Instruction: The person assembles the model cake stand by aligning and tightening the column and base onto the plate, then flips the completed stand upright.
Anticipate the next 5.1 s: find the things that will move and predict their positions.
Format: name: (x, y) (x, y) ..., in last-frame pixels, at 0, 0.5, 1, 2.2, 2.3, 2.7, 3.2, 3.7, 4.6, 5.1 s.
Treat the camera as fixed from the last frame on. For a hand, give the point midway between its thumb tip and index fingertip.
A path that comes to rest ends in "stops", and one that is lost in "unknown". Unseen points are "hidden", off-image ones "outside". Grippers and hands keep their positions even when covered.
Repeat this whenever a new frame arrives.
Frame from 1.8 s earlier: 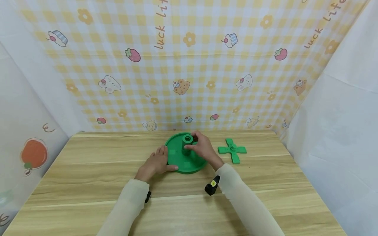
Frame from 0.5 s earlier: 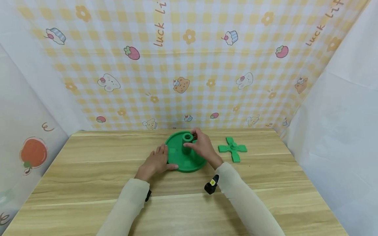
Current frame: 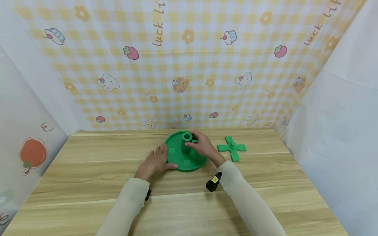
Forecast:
right hand: (184, 139) (184, 141) (184, 137) (184, 137) (185, 137) (183, 139) (184, 140) (182, 139) (199, 133) (220, 134)

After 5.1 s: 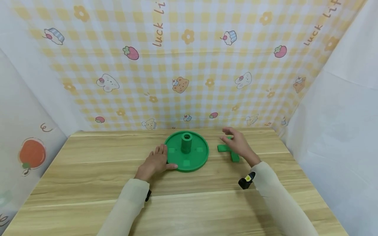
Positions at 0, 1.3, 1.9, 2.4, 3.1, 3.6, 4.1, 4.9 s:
green cross-shaped base: (232, 148) (232, 149) (230, 141) (226, 137) (212, 135) (200, 131) (191, 132) (186, 130)
right hand: (220, 134) (240, 151) (237, 142) (230, 135) (213, 129) (199, 125) (187, 127) (181, 132)

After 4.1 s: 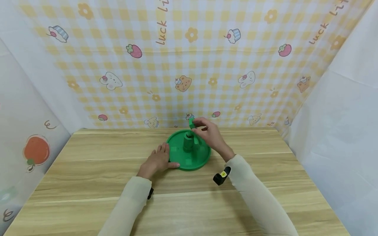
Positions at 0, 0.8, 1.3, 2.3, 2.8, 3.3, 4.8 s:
right hand: (190, 126) (184, 131) (180, 135) (197, 134) (195, 138) stops

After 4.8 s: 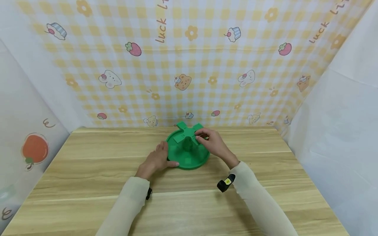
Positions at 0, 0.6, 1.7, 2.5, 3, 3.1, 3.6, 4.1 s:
right hand: (193, 137) (192, 138) (200, 131) (194, 140) (191, 141) (193, 138) (198, 134) (196, 139)

